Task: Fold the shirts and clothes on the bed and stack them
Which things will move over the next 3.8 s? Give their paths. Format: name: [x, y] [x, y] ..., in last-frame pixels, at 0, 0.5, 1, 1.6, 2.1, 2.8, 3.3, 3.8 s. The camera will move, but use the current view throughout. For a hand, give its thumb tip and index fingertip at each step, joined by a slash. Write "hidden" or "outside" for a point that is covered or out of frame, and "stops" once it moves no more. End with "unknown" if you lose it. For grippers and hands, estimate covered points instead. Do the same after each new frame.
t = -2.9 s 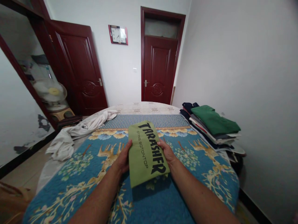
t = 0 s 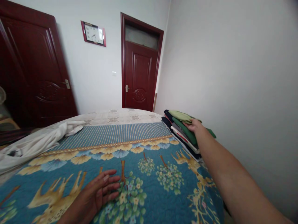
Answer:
white long-sleeved tiger print shirt: [37, 141] [37, 141] [37, 141] [37, 141] outside [27, 197] [100, 175] [90, 175]
left hand: [112, 177]/[115, 171] [113, 177]/[116, 172] [113, 178]/[116, 173] [32, 179]/[27, 177] outside outside/[114, 218] [87, 179]/[84, 171] [35, 172]/[36, 172]

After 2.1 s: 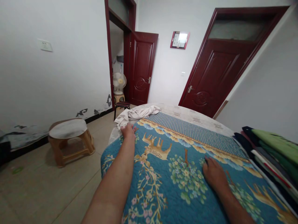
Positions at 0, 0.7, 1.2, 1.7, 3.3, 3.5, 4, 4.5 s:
white long-sleeved tiger print shirt: [134, 114] [174, 131] [178, 144] [174, 140] [188, 147] [188, 148] [191, 151] [191, 148]
left hand: [130, 123]/[123, 123] [197, 167]/[199, 171] [164, 142]/[163, 137] [151, 123]/[150, 123] [180, 157]/[180, 153] [181, 157]/[180, 156] [182, 160]/[179, 158] [183, 147]/[180, 149]
right hand: [205, 164]/[204, 159] [187, 157]/[191, 145] [192, 157]/[188, 148] [211, 152]/[204, 147] [221, 155]/[218, 152] [217, 154]/[213, 153] [213, 154]/[208, 150] [213, 153]/[208, 147]

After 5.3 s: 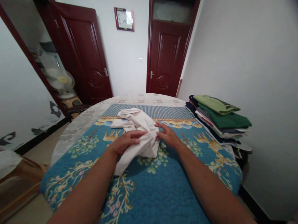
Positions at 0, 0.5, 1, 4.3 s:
white long-sleeved tiger print shirt: [140, 133] [145, 136] [146, 136] [131, 130]
left hand: [141, 143]/[147, 135] [153, 165]/[162, 157] [157, 169]/[168, 156] unknown
right hand: [158, 135]/[155, 123] [161, 129]/[160, 126] [160, 129]/[159, 124] [165, 127]/[165, 126]

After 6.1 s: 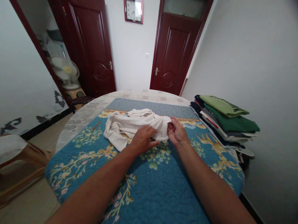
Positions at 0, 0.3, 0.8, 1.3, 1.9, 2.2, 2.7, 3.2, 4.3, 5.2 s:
white long-sleeved tiger print shirt: [136, 125] [135, 124] [138, 125] [138, 125] [135, 123] [139, 126] [144, 124] [147, 124] [138, 128] [134, 133]
left hand: [159, 142]/[158, 135] [148, 128]/[147, 128] [137, 122]/[135, 115] [135, 121]/[133, 118] [129, 114]/[126, 114] [132, 116]/[130, 113] [146, 136]/[147, 134] [129, 122]/[128, 120] [151, 123]/[154, 125] [108, 110]/[113, 112]
right hand: [171, 119]/[172, 118] [172, 119]/[173, 119] [164, 126]/[164, 120] [165, 124]/[166, 118] [153, 129]/[150, 128] [168, 117]/[165, 120] unknown

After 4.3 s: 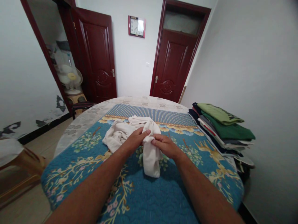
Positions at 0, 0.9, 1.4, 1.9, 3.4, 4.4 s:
white long-sleeved tiger print shirt: [137, 134] [133, 139] [133, 142] [119, 135] [146, 146] [142, 140]
left hand: [150, 130]/[153, 132] [110, 116]/[113, 118] [120, 133]/[125, 120] unknown
right hand: [150, 142]/[148, 145] [153, 136]/[154, 127] [150, 131]/[153, 125] [147, 126]/[145, 123] [183, 139]/[182, 136] [189, 142]/[186, 136]

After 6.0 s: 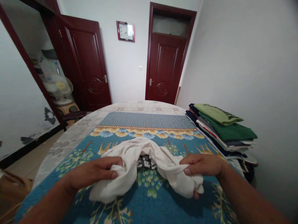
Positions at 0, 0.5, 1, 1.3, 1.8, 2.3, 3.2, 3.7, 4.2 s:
white long-sleeved tiger print shirt: [145, 159] [140, 104] [136, 113] [141, 139] [143, 144] [142, 145] [154, 141] stops
right hand: [184, 170]/[184, 176] [190, 76]/[188, 75] [198, 103]/[195, 105] [199, 141]/[195, 140] [199, 147]/[196, 147] [165, 142]/[162, 143] stops

